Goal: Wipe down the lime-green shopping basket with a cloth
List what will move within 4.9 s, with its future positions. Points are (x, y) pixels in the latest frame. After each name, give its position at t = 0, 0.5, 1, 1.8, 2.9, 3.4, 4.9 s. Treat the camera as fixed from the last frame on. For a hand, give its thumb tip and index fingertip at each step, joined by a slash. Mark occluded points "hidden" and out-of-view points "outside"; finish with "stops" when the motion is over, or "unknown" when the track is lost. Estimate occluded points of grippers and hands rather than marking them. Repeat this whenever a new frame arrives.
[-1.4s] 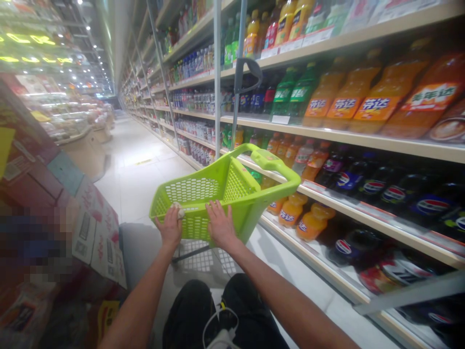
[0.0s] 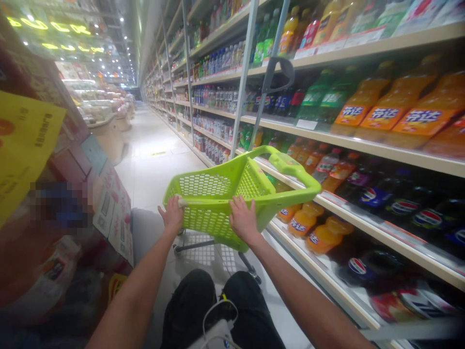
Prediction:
lime-green shopping basket cart: (232, 205) (231, 202) (231, 201) (227, 198) (225, 195) (227, 196) (230, 204)
small white cloth: (180, 202) (193, 203) (226, 204) (217, 201) (219, 201) (227, 200) (266, 217)
left hand: (182, 199)/(181, 189) (195, 200)/(195, 190) (220, 201)/(223, 190) (217, 199)/(219, 189) (220, 208)/(214, 190) (224, 209)/(216, 191) (224, 231)/(222, 209)
right hand: (232, 206)/(228, 194) (236, 201)/(232, 189) (242, 203)/(238, 190) (243, 204)/(240, 191) (225, 196)/(221, 189) (230, 196)/(226, 190) (272, 218)/(264, 207)

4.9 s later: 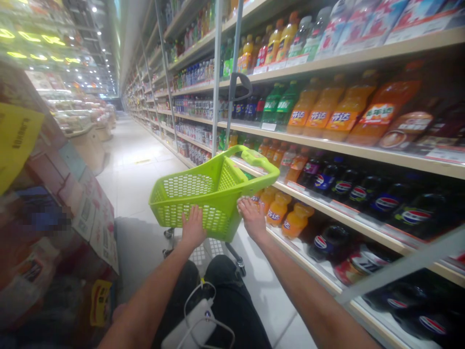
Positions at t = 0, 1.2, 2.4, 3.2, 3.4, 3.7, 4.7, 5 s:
small white cloth: (239, 205) (241, 200) (218, 194) (200, 198) (197, 206) (189, 202) (174, 210) (163, 205)
left hand: (204, 221)/(202, 202) (227, 217)/(229, 198) (207, 218)/(207, 199) (190, 218)/(192, 201) (189, 221)/(190, 203) (182, 218)/(184, 202) (165, 224)/(166, 207) (159, 224)/(157, 209)
right hand: (244, 205)/(237, 197) (244, 199)/(241, 188) (219, 198)/(216, 188) (200, 204)/(194, 195) (198, 211)/(192, 203) (190, 207)/(185, 199) (177, 215)/(170, 210) (166, 212)/(159, 205)

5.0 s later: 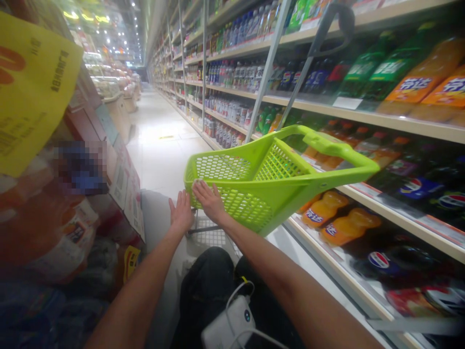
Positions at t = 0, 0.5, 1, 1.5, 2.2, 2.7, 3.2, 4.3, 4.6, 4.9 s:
small white cloth: (198, 184) (192, 193) (195, 191) (230, 186) (250, 186) (254, 190) (254, 193) (261, 207) (263, 208) (246, 204)
left hand: (192, 204)/(190, 188) (187, 206)/(186, 189) (191, 201)/(190, 184) (204, 196)/(203, 175) (225, 209)/(219, 186) (222, 212)/(225, 192) (234, 218)/(235, 195) (240, 219)/(245, 196) (229, 213)/(231, 193) (228, 214)/(232, 193)
right hand: (201, 192)/(193, 184) (195, 199)/(187, 192) (200, 196)/(193, 189) (235, 191)/(226, 181) (253, 186)/(244, 176) (260, 191)/(252, 178) (258, 193)/(250, 180) (265, 209)/(257, 195) (268, 207)/(261, 195) (251, 203)/(244, 193)

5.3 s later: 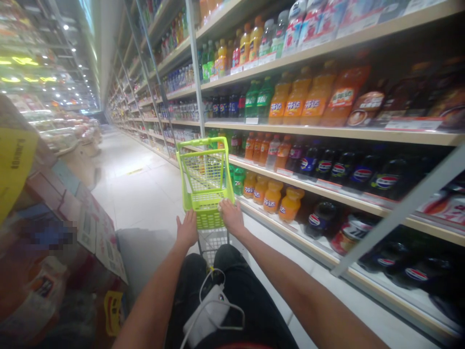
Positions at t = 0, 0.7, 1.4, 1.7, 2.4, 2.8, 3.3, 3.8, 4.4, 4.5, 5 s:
lime-green shopping basket cart: (207, 187) (206, 186) (205, 182) (204, 182) (203, 179) (202, 179) (200, 179) (201, 178) (202, 178) (203, 179) (206, 176)
small white cloth: (222, 206) (219, 203) (216, 201) (216, 198) (223, 192) (199, 200) (197, 209) (194, 215) (201, 205) (204, 208) (216, 200)
left hand: (194, 221)/(197, 205) (191, 221)/(193, 202) (194, 218)/(193, 200) (191, 217)/(192, 199) (187, 213)/(187, 197) (189, 217)/(189, 200) (187, 220)/(186, 203) (186, 226)/(186, 209) (194, 220)/(195, 205) (195, 219)/(197, 204) (207, 215)/(209, 200)
right hand: (222, 203)/(217, 197) (220, 201)/(216, 195) (216, 200)/(212, 194) (218, 197)/(213, 192) (226, 193)/(221, 186) (204, 203)/(198, 196) (200, 211)/(194, 207) (197, 217)/(190, 213) (205, 209)/(198, 204) (207, 211)/(200, 207) (220, 203)/(213, 197)

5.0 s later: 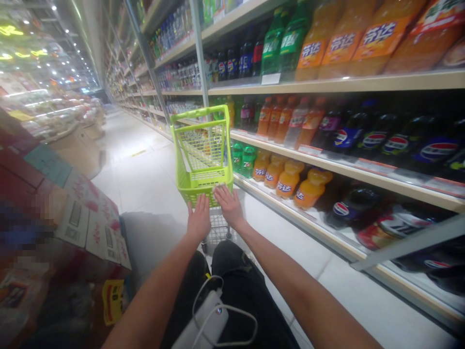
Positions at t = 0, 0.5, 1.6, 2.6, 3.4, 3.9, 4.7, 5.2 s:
lime-green shopping basket cart: (204, 160) (205, 158) (204, 160) (204, 160) (201, 170) (200, 179) (200, 181) (204, 180)
small white cloth: (217, 190) (227, 185) (214, 199) (193, 197) (220, 192) (193, 206) (215, 211) (209, 215)
left hand: (205, 209)/(208, 190) (210, 206)/(215, 188) (199, 210)/(203, 193) (182, 211)/(182, 193) (186, 207)/(190, 189) (179, 214)/(183, 198) (200, 214)/(198, 204) (74, 211)/(54, 203)
right hand: (222, 193)/(213, 186) (231, 192)/(223, 183) (217, 201)/(210, 195) (197, 201)/(189, 195) (221, 187)/(214, 179) (199, 202)/(191, 195) (216, 201)/(207, 193) (210, 206)/(201, 199)

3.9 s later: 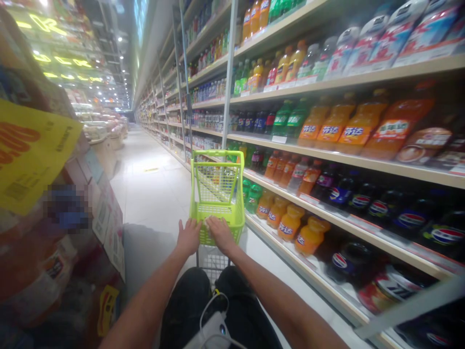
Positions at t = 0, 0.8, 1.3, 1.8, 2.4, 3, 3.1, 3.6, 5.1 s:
lime-green shopping basket cart: (218, 201) (219, 202) (221, 202) (226, 202) (228, 203) (234, 200) (234, 198) (229, 200) (228, 213)
small white cloth: (208, 223) (226, 233) (221, 234) (228, 234) (220, 235) (240, 234) (245, 233) (254, 235) (256, 221)
left hand: (196, 227)/(201, 214) (215, 230)/(214, 222) (120, 204)/(108, 194) (94, 183)/(85, 176) (207, 210)/(215, 201) (233, 221)/(231, 215) (238, 222)/(235, 215) (247, 222)/(246, 216) (203, 206)/(209, 193)
right hand: (214, 221)/(208, 213) (228, 223)/(221, 214) (223, 226)/(216, 218) (230, 226)/(223, 218) (222, 223)/(217, 219) (244, 222)/(237, 219) (249, 221)/(241, 218) (262, 233)/(253, 220) (264, 215)/(260, 204)

